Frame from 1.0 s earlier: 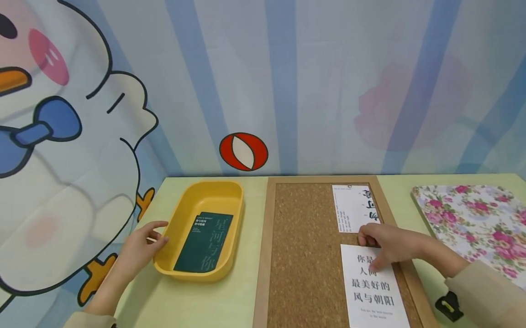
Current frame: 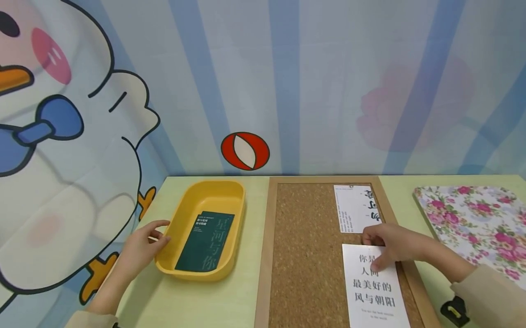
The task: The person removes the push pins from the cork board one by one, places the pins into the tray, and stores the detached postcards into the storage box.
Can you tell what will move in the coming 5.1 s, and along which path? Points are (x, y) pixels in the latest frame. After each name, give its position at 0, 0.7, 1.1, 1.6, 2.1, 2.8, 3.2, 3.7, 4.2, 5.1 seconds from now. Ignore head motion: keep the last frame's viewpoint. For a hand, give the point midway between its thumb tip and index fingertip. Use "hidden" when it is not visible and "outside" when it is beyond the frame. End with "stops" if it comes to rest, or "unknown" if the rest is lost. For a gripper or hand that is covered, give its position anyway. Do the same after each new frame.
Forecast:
white postcard with four lines of Chinese text: (374, 285) (373, 280) (365, 276) (363, 268) (364, 262) (356, 254) (348, 252) (342, 244) (334, 238) (317, 230)
right hand: (360, 251) (362, 241) (363, 236) (362, 231) (362, 225) (357, 218) (352, 217) (349, 212) (343, 207) (326, 201)

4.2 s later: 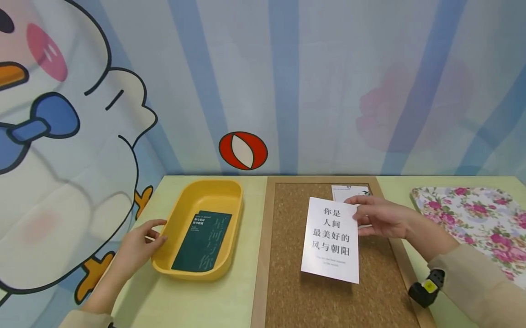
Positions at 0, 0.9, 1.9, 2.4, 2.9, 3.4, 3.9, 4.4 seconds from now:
white postcard with four lines of Chinese text: (331, 238) (314, 230) (292, 229) (284, 228) (273, 226) (259, 222) (245, 220) (234, 220)
right hand: (340, 208) (324, 201) (304, 201) (298, 201) (288, 200) (277, 196) (263, 195) (253, 194)

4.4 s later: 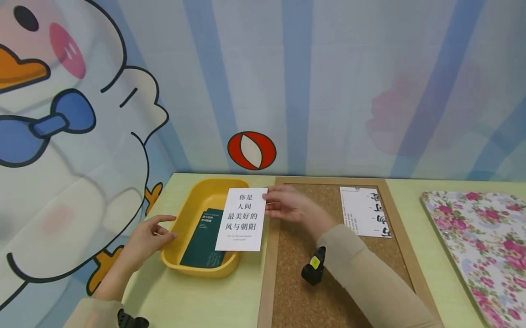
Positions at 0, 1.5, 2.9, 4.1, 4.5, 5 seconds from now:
white postcard with four lines of Chinese text: (242, 219) (214, 223) (204, 235) (208, 240) stops
right hand: (261, 193) (234, 193) (222, 208) (228, 204) (241, 198) (264, 192)

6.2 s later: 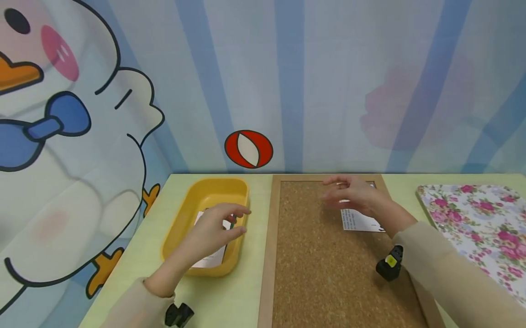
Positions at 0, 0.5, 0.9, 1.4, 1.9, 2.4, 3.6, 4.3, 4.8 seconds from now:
left hand: (249, 218) (281, 223) (303, 229) (331, 235) (350, 233) (355, 230) stops
right hand: (319, 188) (340, 187) (349, 186) (351, 185) (348, 185) stops

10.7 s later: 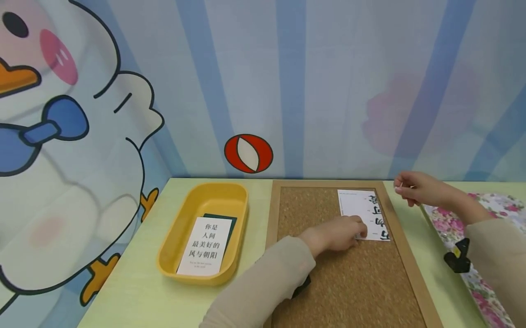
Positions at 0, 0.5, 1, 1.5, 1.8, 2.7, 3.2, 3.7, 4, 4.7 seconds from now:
small push pin: (397, 188) (420, 197) (440, 215) (446, 224) (449, 230) (449, 233) hidden hidden hidden hidden
left hand: (353, 235) (353, 235) (355, 236) (349, 230) (319, 223) (234, 209) (194, 212) (181, 217) stops
right hand: (385, 189) (407, 196) (425, 213) unknown

